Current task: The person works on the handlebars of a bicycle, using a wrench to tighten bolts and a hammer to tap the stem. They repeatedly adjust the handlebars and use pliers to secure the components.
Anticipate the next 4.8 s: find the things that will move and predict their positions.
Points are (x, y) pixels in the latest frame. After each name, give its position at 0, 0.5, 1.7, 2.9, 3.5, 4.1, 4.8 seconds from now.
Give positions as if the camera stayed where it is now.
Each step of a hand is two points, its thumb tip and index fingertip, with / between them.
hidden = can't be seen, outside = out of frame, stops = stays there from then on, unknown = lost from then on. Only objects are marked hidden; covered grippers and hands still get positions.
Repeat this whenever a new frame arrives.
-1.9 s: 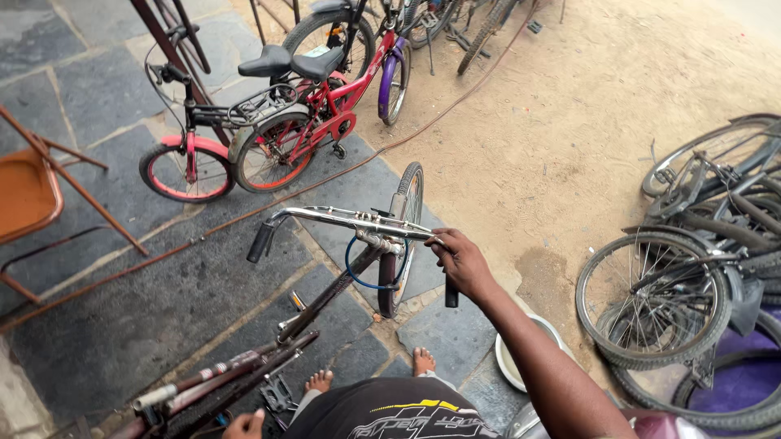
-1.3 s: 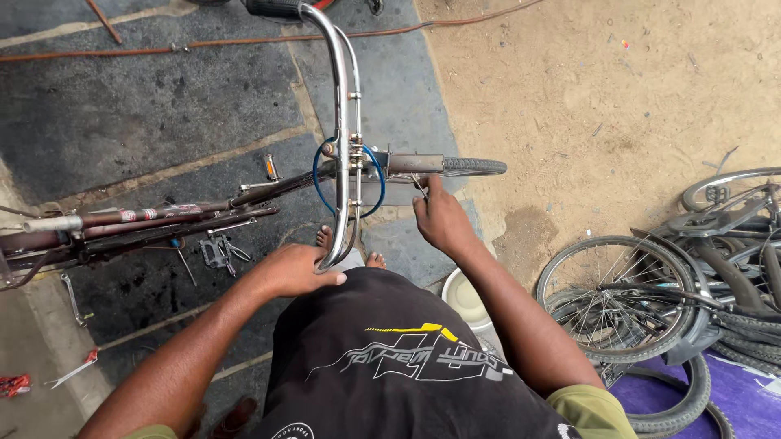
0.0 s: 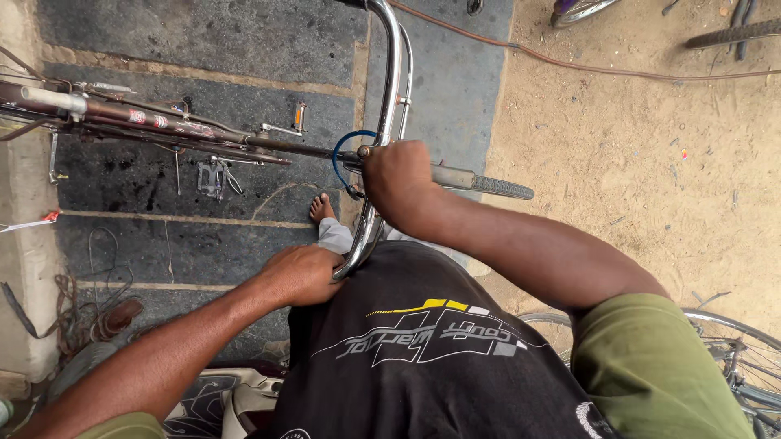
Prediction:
maroon bicycle with chrome handlebars: (293, 148) (292, 150) (288, 151) (291, 152) (287, 153) (292, 154) (272, 150)
small silver wrench: (409, 173) (414, 171) (413, 171) (416, 163) (403, 167) (421, 157) (405, 163)
left hand: (345, 281)/(333, 278) (335, 278)/(326, 275) (336, 274)/(325, 272) (337, 272)/(326, 271) (336, 276)/(324, 274) (344, 283)/(320, 275) (330, 167)/(338, 148)
right hand: (381, 183)/(389, 182) (421, 171)/(416, 164) (415, 175)/(412, 168) (420, 169)/(417, 162) (403, 174)/(404, 168) (434, 167)/(431, 160) (411, 173)/(413, 167)

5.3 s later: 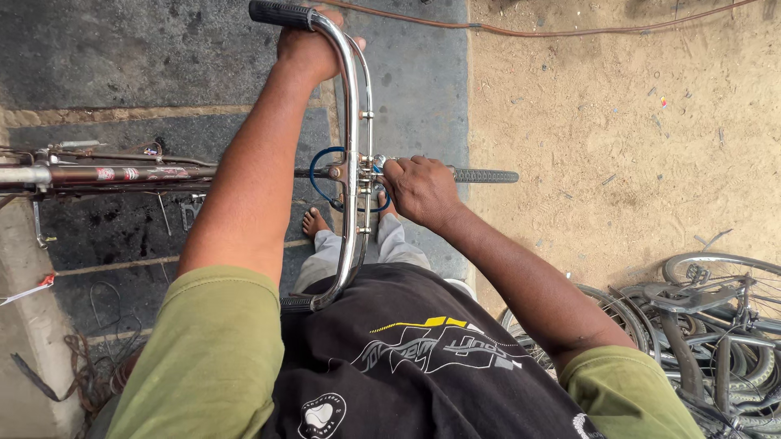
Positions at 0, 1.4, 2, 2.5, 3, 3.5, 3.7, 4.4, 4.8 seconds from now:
maroon bicycle with chrome handlebars: (301, 173) (270, 175) (264, 184) (256, 188) (243, 189) (245, 189) (248, 187) stops
small silver wrench: (379, 163) (381, 170) (380, 174) (382, 178) (376, 176) (380, 171) (409, 182) (376, 176) (372, 177)
left hand: (361, 45)/(336, 34) (328, 318)/(326, 294) (319, 315)/(318, 311) (327, 310)/(313, 310) (315, 305)/(314, 305) (321, 300)/(307, 301) (326, 310)/(310, 302) (318, 311)/(310, 304) (319, 320)/(312, 307)
right hand: (381, 179)/(397, 177) (393, 184)/(385, 170) (387, 187)/(391, 178) (388, 188)/(395, 183) (391, 189)/(398, 179) (398, 182)/(404, 180) (414, 183)/(417, 182) (391, 185)/(384, 176) (383, 189)/(380, 177)

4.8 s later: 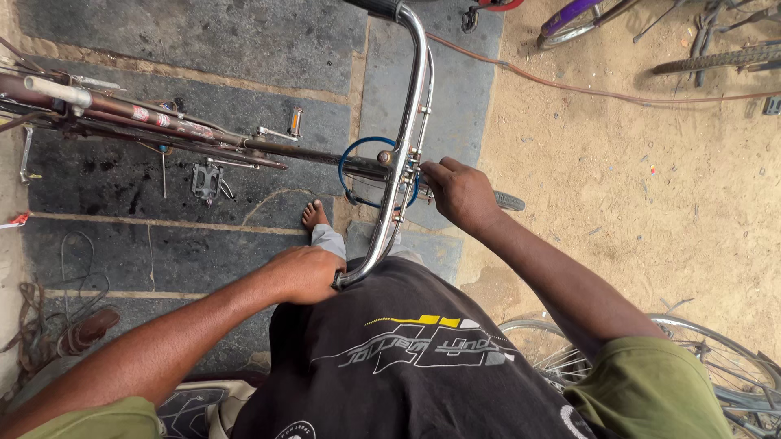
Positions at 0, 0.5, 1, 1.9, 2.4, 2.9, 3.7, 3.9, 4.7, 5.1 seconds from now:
maroon bicycle with chrome handlebars: (295, 151) (289, 151) (278, 148) (295, 166) (305, 178) (294, 161) (294, 161) (294, 161) (294, 161) (293, 177)
small silver wrench: (420, 169) hidden hidden (435, 268) (382, 335) (272, 311) (78, 279) (5, 254) hidden hidden
left hand: (341, 296)/(334, 283) (325, 286)/(324, 275) (320, 277)/(316, 280) (364, 292)/(334, 280) (400, 276)/(365, 283) (268, 300)/(285, 308) (89, 286)/(98, 286) (14, 263)/(25, 262) (185, 288)/(186, 278) (397, 302)/(382, 271)
right hand: (428, 183)/(426, 171) (394, 198)/(437, 206) (388, 200)/(432, 201) (433, 274)/(436, 279) (381, 343)/(381, 341) (258, 335)/(268, 319) (261, 319)/(270, 303) (271, 332)/(279, 317) (331, 308)/(343, 301) (402, 283)/(378, 266)

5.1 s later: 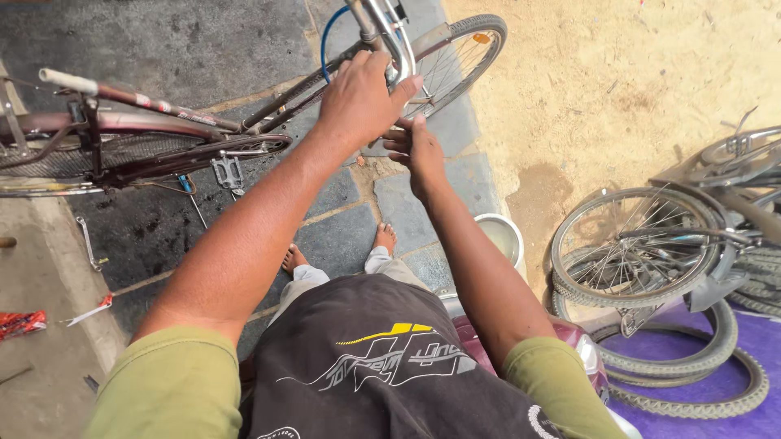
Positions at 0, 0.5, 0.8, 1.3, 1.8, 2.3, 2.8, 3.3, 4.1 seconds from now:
maroon bicycle with chrome handlebars: (287, 101) (255, 119) (245, 96) (236, 85) (250, 95) (258, 104) (261, 104) (249, 103) (256, 111)
left hand: (412, 81)/(386, 68) (397, 58)/(380, 55) (379, 21)/(361, 24) (368, 20)/(347, 19) (392, 12)/(365, 32) (402, 19)/(374, 51) (402, 9)/(374, 44) (389, 29)/(360, 52) (408, 42)/(381, 56)
right hand: (421, 117)/(394, 124) (387, 77)/(355, 80) (386, 46)/(360, 70) (388, 44)/(365, 77) (410, 32)/(377, 65) (395, 39)/(394, 19) (393, 42)/(398, 19) (377, 48)/(369, 47) (374, 96)/(356, 81)

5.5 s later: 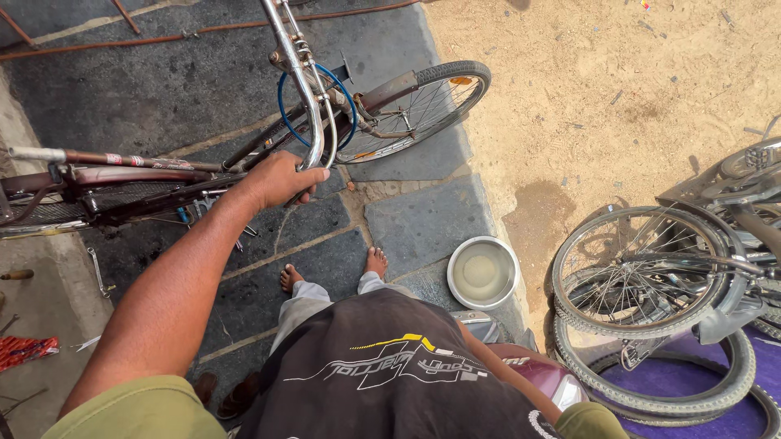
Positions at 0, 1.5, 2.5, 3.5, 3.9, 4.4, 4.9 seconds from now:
maroon bicycle with chrome handlebars: (259, 144) (265, 152) (268, 146) (238, 156) (256, 158) (274, 158) (291, 150)
left hand: (326, 176)/(311, 193) (302, 175)/(288, 203) (289, 175)/(297, 180) (380, 102)/(371, 130) (393, 104)/(383, 134) (253, 227)/(248, 219) (214, 355)/(214, 365)
right hand: (444, 322)/(443, 321) (384, 303)/(389, 300) (347, 128)/(360, 102) (309, 106)/(319, 84) (303, 110)/(314, 93) stops

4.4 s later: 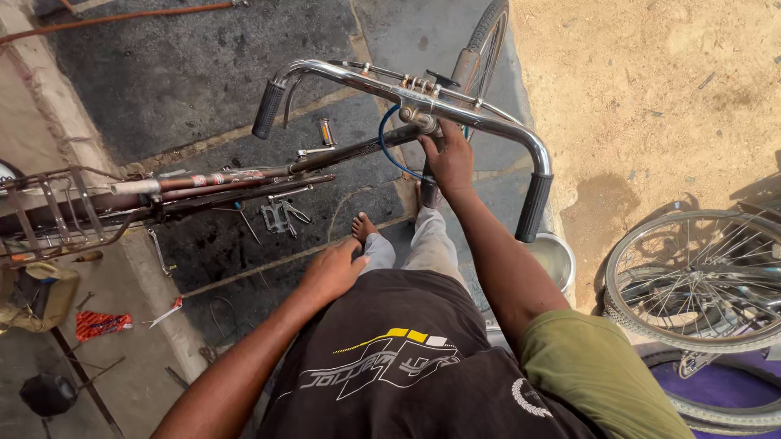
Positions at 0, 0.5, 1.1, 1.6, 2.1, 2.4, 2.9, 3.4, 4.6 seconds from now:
maroon bicycle with chrome handlebars: (345, 154) (363, 147) (194, 178) stops
left hand: (368, 260)/(357, 248) (305, 361)/(303, 367) (289, 394)/(292, 393) outside outside outside outside outside outside
right hand: (422, 136)/(437, 116) (420, 128)/(431, 116) (361, 204)/(369, 191) (194, 296)/(196, 286) (65, 289)/(69, 283) outside outside outside outside

